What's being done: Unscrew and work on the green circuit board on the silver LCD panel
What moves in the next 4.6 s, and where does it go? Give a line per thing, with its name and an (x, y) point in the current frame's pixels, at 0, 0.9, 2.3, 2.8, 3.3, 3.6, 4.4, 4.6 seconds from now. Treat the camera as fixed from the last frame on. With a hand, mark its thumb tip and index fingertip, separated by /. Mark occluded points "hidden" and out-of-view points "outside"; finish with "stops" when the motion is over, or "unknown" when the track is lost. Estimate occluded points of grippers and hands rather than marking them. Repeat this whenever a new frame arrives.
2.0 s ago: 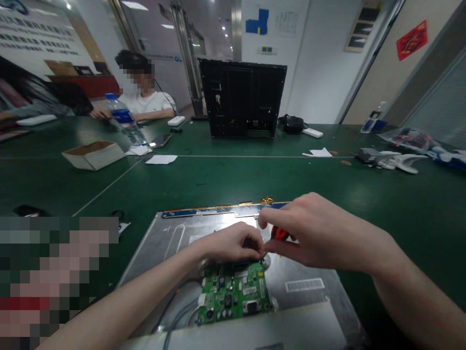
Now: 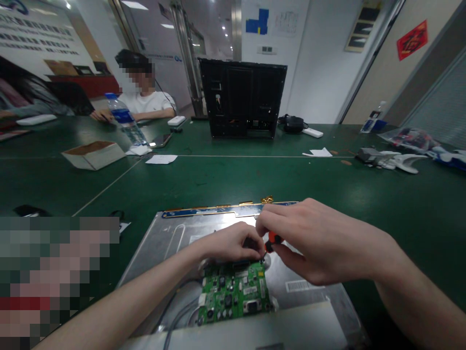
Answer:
right hand: (276, 247)/(272, 245) (270, 246)/(269, 241) (268, 239)/(267, 235) (270, 240)/(267, 236) (273, 239)/(270, 237) (272, 246)/(267, 240) (275, 246)/(268, 245) (268, 246)/(270, 241)

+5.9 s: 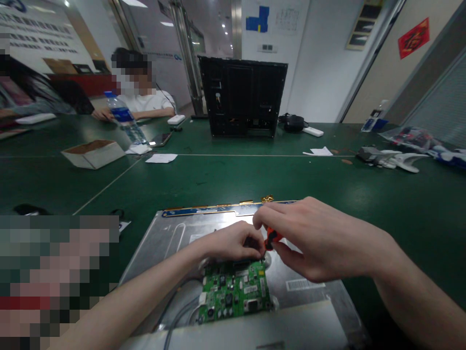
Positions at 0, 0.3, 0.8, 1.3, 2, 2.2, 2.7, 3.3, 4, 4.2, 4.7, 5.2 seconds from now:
right hand: (278, 246)/(269, 242) (270, 240)/(274, 240) (270, 241)/(273, 242) (278, 246)/(270, 246) (272, 240)/(271, 238) (268, 241)/(274, 237) (272, 243)/(270, 243) (278, 248)/(271, 248) (265, 241)/(271, 239) (264, 239)/(268, 240) (263, 247)/(271, 241) (270, 247)/(268, 243)

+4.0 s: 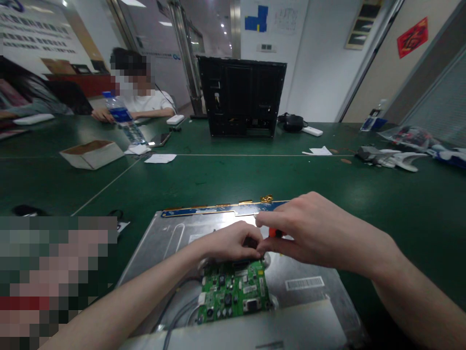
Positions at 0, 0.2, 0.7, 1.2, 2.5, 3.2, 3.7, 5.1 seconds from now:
right hand: (264, 241)/(270, 239) (263, 239)/(267, 240) (261, 247)/(270, 241) (268, 246)/(267, 243) (267, 246)/(270, 241) (263, 249)/(273, 244) (267, 250)/(268, 243) (266, 239)/(271, 242)

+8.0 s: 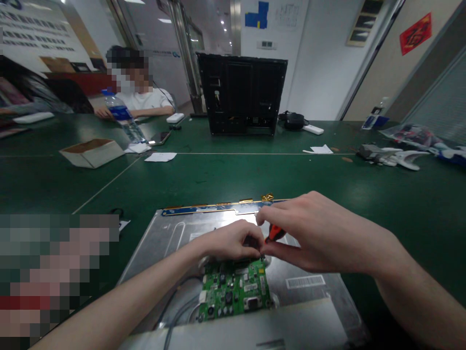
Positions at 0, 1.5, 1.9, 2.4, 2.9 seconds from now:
right hand: (268, 246)/(274, 240) (270, 233)/(272, 234) (265, 238)/(280, 240) (265, 241)/(272, 234) (273, 243)/(269, 239)

